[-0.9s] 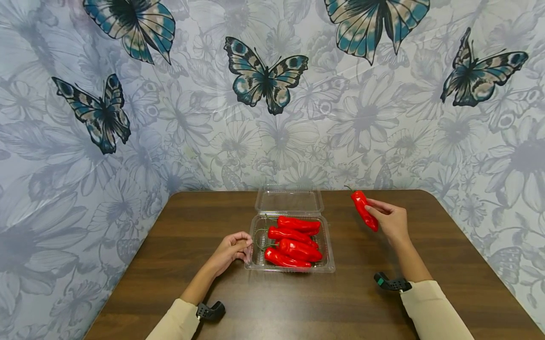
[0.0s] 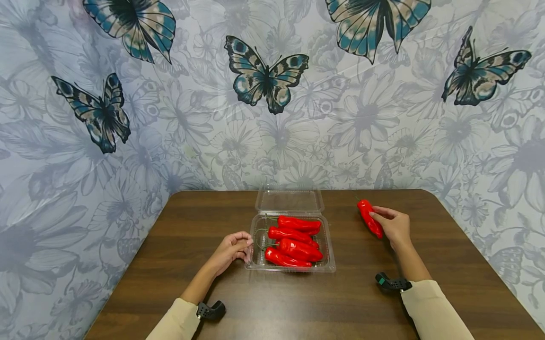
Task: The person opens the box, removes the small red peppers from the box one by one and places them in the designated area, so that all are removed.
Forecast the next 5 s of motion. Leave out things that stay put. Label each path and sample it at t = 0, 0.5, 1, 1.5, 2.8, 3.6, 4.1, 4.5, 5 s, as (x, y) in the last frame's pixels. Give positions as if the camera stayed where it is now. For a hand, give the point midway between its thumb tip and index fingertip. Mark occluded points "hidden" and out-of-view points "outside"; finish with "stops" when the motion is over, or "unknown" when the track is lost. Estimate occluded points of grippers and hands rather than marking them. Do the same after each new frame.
right hand: (374, 211) (373, 213) (373, 213) (377, 213) (361, 197) (330, 211) (310, 228) (303, 238) (297, 246)

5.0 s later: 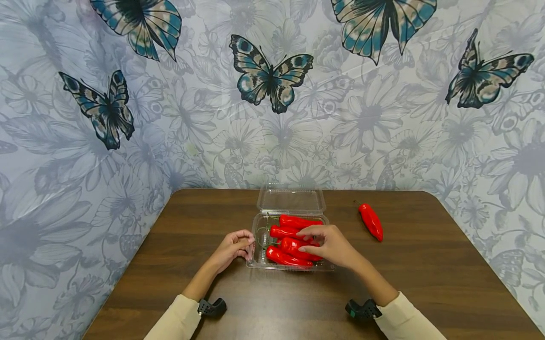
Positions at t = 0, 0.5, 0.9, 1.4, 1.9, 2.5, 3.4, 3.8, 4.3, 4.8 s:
small red pepper: (298, 247) (298, 246) (299, 247) (299, 248) (300, 249) (297, 245) (310, 231) (317, 230) (324, 222) (336, 215)
right hand: (299, 246) (296, 249) (296, 251) (295, 252) (295, 252) (297, 246) (307, 231) (313, 226) (323, 217) (336, 208)

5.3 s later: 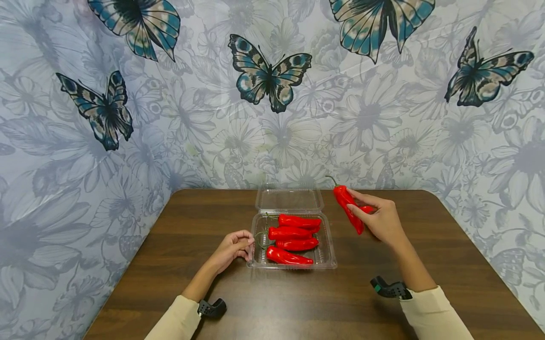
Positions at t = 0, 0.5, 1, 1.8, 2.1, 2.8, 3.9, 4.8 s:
small red pepper: (348, 208) (361, 202) (376, 202) (386, 204) (387, 207) (389, 213) (387, 220) (385, 220)
right hand: (351, 200) (365, 194) (378, 192) (389, 195) (390, 197) (393, 203) (390, 212) (390, 213)

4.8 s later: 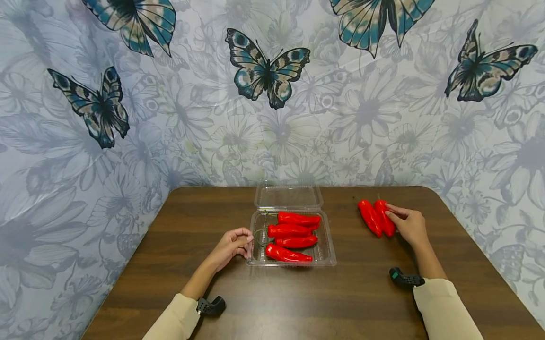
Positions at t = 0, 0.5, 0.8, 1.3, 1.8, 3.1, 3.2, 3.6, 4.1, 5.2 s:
right hand: (389, 210) (394, 206) (397, 198) (391, 190) (377, 188) (312, 218) (308, 221) (293, 228) (285, 233) (284, 235)

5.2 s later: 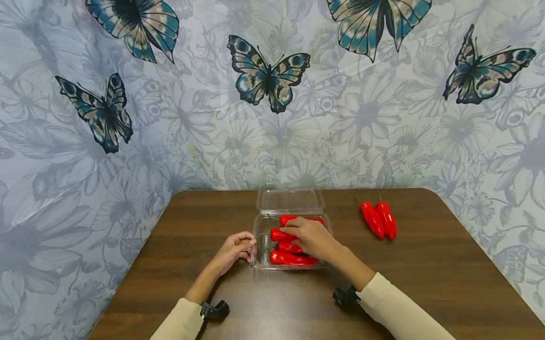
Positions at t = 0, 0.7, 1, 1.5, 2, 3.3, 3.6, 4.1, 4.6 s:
small red pepper: (286, 236) (285, 237) (285, 237) (285, 236) (291, 228) (321, 208) (331, 205) (343, 200) (352, 196)
right hand: (286, 238) (285, 238) (286, 240) (285, 240) (291, 232) (319, 207) (328, 203) (340, 197) (353, 192)

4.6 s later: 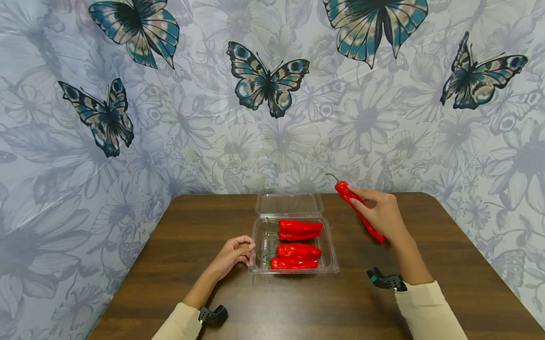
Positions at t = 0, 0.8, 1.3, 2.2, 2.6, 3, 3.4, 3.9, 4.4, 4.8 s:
small red pepper: (351, 199) (365, 196) (375, 197) (390, 204) (394, 207) (398, 211) (399, 217) (399, 220) stops
right hand: (352, 195) (368, 194) (378, 193) (394, 197) (398, 199) (401, 204) (403, 209) (401, 212) (401, 217) (403, 219)

